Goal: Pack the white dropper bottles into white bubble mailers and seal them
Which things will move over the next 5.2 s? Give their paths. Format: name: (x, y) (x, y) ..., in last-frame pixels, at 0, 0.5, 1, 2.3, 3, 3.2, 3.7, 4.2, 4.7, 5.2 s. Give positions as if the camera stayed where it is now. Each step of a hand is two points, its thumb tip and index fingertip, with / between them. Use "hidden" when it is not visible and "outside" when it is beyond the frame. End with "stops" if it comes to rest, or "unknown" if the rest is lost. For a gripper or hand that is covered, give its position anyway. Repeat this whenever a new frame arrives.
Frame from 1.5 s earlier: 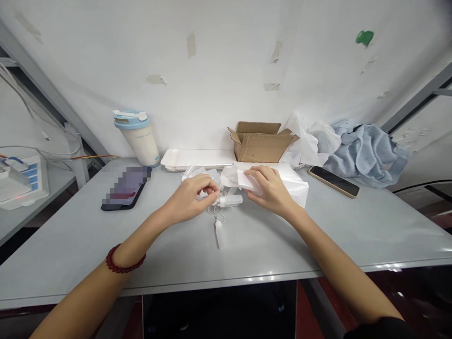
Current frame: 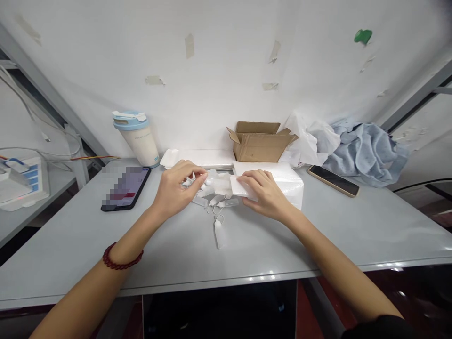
white bubble mailer: (266, 191) (266, 190) (263, 191) (269, 185) (268, 186) (266, 188) (258, 195) (259, 193) (254, 197) (257, 199)
white dropper bottle: (210, 179) (211, 181) (221, 183) hidden hidden hidden hidden hidden hidden hidden
white dropper bottle: (218, 234) (218, 234) (218, 234) (232, 229) (219, 183) (220, 185) hidden hidden hidden hidden
left hand: (205, 175)/(207, 179) (204, 175)/(207, 180) (214, 182)/(216, 185) (217, 227)/(219, 233) (208, 182)/(204, 191) (208, 181)/(205, 190) (221, 193)/(223, 197) (211, 185)/(218, 181) (218, 189)/(207, 205) (220, 186)/(208, 204)
right hand: (245, 196)/(238, 183) (247, 195)/(239, 182) (244, 198)/(236, 184) (248, 191)/(242, 176) (247, 191)/(242, 177) (246, 194)/(240, 179) (240, 203)/(232, 187) (241, 200)/(235, 182) (237, 203)/(232, 178) (241, 200)/(226, 193)

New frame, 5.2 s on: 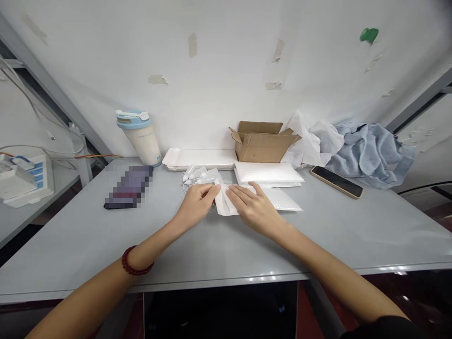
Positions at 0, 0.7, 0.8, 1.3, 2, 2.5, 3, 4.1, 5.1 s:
white bubble mailer: (258, 200) (266, 199) (267, 200) (270, 192) (273, 164) stops
white bubble mailer: (200, 156) (200, 156) (200, 156) (200, 156) (200, 156) (200, 156) (200, 156) (202, 158) (210, 170)
left hand: (221, 186)/(209, 203) (225, 201)/(235, 194) (227, 201)/(235, 197) (231, 202)/(226, 212) (251, 166)/(247, 165) (239, 167)/(239, 172) (215, 165)/(218, 164) (213, 167)/(214, 172) (182, 168)/(183, 169)
right hand: (242, 200)/(227, 192) (243, 198)/(237, 204) (241, 200)/(237, 207) (236, 198)/(242, 192) (260, 177)/(256, 171) (265, 173)/(258, 172) (259, 175)/(258, 171) (251, 177)/(256, 159) (252, 187)/(239, 174)

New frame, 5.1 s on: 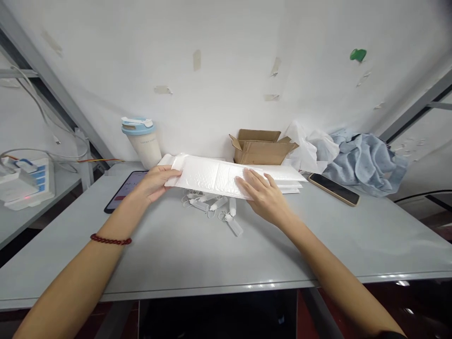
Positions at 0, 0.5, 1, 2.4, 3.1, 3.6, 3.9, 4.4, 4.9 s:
white bubble mailer: (210, 176) (254, 202) (258, 199) (262, 202) (269, 195) (267, 196) (266, 197) (266, 199) (265, 201)
white dropper bottle: (234, 225) (234, 225) (234, 225) (222, 192) hidden hidden hidden hidden hidden
white dropper bottle: (232, 206) (232, 206) (232, 206) (232, 206) (226, 198) (221, 192) (217, 188) (223, 190) hidden
left hand: (183, 174)/(184, 174) (223, 200)/(224, 197) (222, 189)/(218, 206) (216, 189)/(213, 190) (236, 231)/(245, 219) (231, 224)/(242, 226) (209, 188)/(207, 180) (214, 185)/(209, 184) (218, 196)/(218, 195)
right hand: (251, 193)/(238, 180) (233, 222)/(228, 184) (240, 207)/(235, 187) (241, 206)/(235, 189) (249, 194)/(245, 178) (246, 198)/(240, 182) (245, 200)/(239, 185) (244, 202)/(238, 186) (244, 204)/(236, 188)

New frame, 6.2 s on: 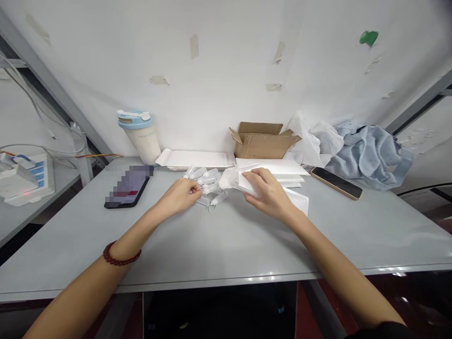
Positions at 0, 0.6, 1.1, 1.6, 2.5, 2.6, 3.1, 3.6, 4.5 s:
white bubble mailer: (268, 190) (264, 195) (261, 204) (262, 207) (260, 202) (258, 203) (253, 205) (261, 206) (277, 205)
white dropper bottle: (207, 189) (216, 187) hidden hidden hidden hidden hidden hidden hidden
left hand: (202, 190)/(197, 199) (208, 185)/(207, 189) (218, 198)/(220, 199) (222, 204)/(217, 203) (219, 193)/(212, 193) (221, 196)/(209, 205) (217, 189)/(202, 201) (218, 196)/(226, 197) (248, 207)/(241, 213)
right hand: (247, 193)/(241, 176) (243, 199)/(236, 183) (238, 208)/(227, 191) (237, 212)/(225, 195) (237, 208)/(230, 187) (236, 211)/(230, 187) (239, 206)/(228, 190) (238, 201)/(231, 199) (248, 190)/(248, 195)

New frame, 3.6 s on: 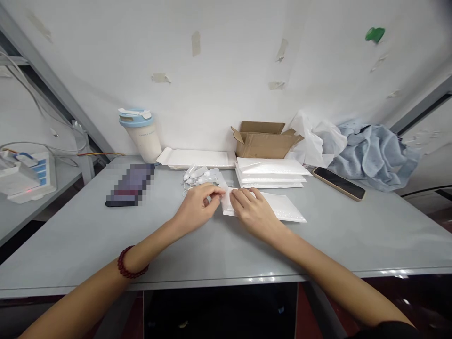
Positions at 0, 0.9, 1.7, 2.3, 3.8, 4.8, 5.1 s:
white bubble mailer: (263, 206) (280, 206) (286, 204) stops
white bubble mailer: (196, 157) (196, 157) (196, 157) (196, 157) (202, 159) (212, 201) (230, 188)
left hand: (219, 196)/(227, 196) (249, 207)/(242, 213) (249, 207)/(242, 194) (202, 158)/(203, 157) (193, 155)/(195, 157) (238, 232)/(239, 234) (224, 203)/(227, 201)
right hand: (240, 201)/(233, 199) (249, 189)/(249, 194) (253, 189)/(251, 191) (251, 188)/(253, 192) (246, 190)/(255, 191) (237, 232)/(227, 194) (242, 213)/(234, 179)

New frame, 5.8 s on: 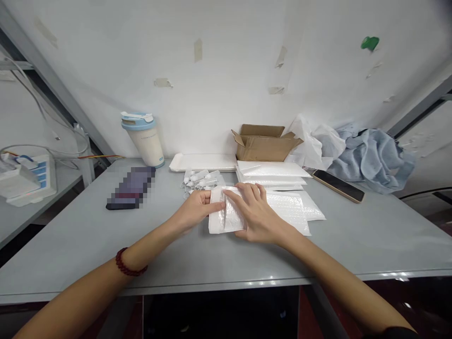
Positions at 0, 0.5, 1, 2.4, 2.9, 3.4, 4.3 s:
white bubble mailer: (259, 211) (250, 202) (260, 185) (252, 195) (263, 183) (264, 184) (251, 192)
white dropper bottle: hidden hidden (207, 181) (220, 192) hidden hidden hidden
left hand: (229, 205)/(230, 202) (220, 197)/(214, 202) (200, 181)/(200, 181) (216, 190)/(217, 192) (220, 199)/(224, 194) (204, 177)/(204, 179) (208, 181)/(207, 187)
right hand: (236, 227)/(226, 193) (247, 211)/(238, 189) (254, 192)/(253, 177) (248, 203)/(243, 187) (257, 188)/(256, 176) (257, 190)/(256, 181) (249, 199)/(245, 185)

